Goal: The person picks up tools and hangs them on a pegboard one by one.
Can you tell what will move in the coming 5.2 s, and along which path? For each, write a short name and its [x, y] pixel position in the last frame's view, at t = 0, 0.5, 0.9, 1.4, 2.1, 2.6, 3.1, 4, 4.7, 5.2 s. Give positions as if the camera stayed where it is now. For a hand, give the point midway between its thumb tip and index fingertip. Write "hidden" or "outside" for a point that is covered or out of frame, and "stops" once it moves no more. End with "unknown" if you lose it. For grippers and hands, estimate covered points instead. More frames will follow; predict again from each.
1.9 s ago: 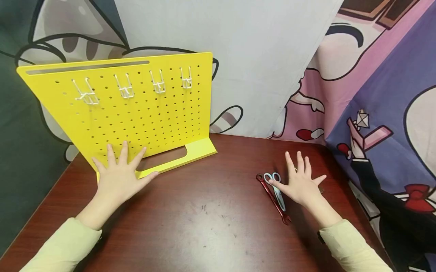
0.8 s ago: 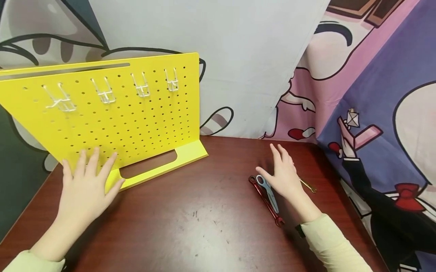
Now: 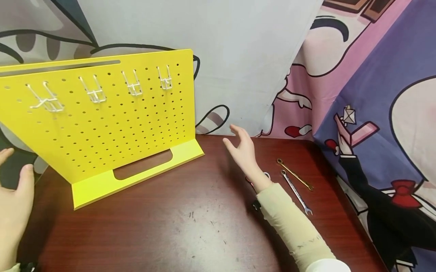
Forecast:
yellow pegboard: [114, 118] [114, 118] [113, 117] [113, 117] [123, 117] [159, 113] [190, 111] [211, 110] stops
left hand: [12, 154] [27, 151] [39, 155] [38, 153] [51, 149] [91, 135] [127, 127] [148, 121] [143, 110] [131, 64]
right hand: [226, 132] [201, 119] [191, 112] [190, 111] [200, 115] [226, 116] [250, 120] [267, 127] stops

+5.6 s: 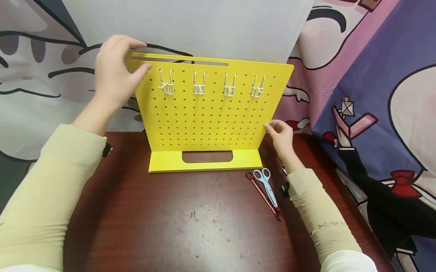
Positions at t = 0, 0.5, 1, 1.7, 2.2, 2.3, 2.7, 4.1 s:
left hand: [143, 52] [153, 55] stops
right hand: [266, 124] [266, 124] [268, 125] [286, 140] [291, 155] [291, 157] [291, 164] [291, 167]

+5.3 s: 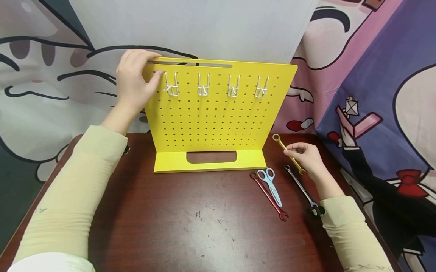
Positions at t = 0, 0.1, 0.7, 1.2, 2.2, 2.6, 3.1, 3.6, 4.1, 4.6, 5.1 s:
gold wrench: [289, 154] [286, 151] [279, 137] [274, 123] [260, 115] [258, 112] [257, 110] stops
right hand: [287, 150] [284, 148] [277, 132] [274, 119] [261, 110] [258, 107] [259, 108] [263, 122] [273, 142] [287, 164] [298, 177]

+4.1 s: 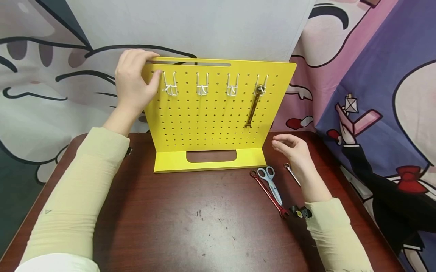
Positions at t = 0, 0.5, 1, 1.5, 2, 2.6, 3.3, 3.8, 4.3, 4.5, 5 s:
silver wrench: [296, 179] [296, 179] [296, 179] [299, 185] [300, 184] [301, 184] [300, 186] [296, 181] [279, 174] [271, 171] [255, 157]
right hand: [273, 140] [287, 162] [297, 175] [299, 181] [299, 182] [298, 182] [297, 184] [292, 178] [276, 171] [269, 168] [252, 154]

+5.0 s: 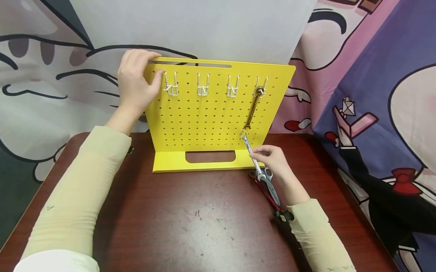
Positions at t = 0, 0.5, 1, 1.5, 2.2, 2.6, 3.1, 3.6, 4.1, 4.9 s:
silver wrench: [253, 157] [242, 140] [239, 126] [234, 119] [229, 114] [228, 112] stops
right hand: [251, 154] [240, 138] [237, 123] [232, 118] [228, 111] [227, 110] [229, 112] [231, 123] [243, 139] [266, 171]

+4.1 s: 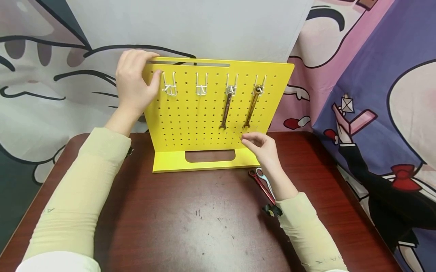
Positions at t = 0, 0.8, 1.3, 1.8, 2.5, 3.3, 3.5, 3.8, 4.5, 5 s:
light blue scissors: [266, 181] [266, 181] [266, 181] [269, 182] [269, 182] [270, 179] [270, 179] [270, 178] [264, 172] [247, 164]
right hand: [242, 138] [266, 170] [273, 180] [273, 185] [271, 186] [274, 187] [274, 188] [276, 188] [269, 181] [252, 172]

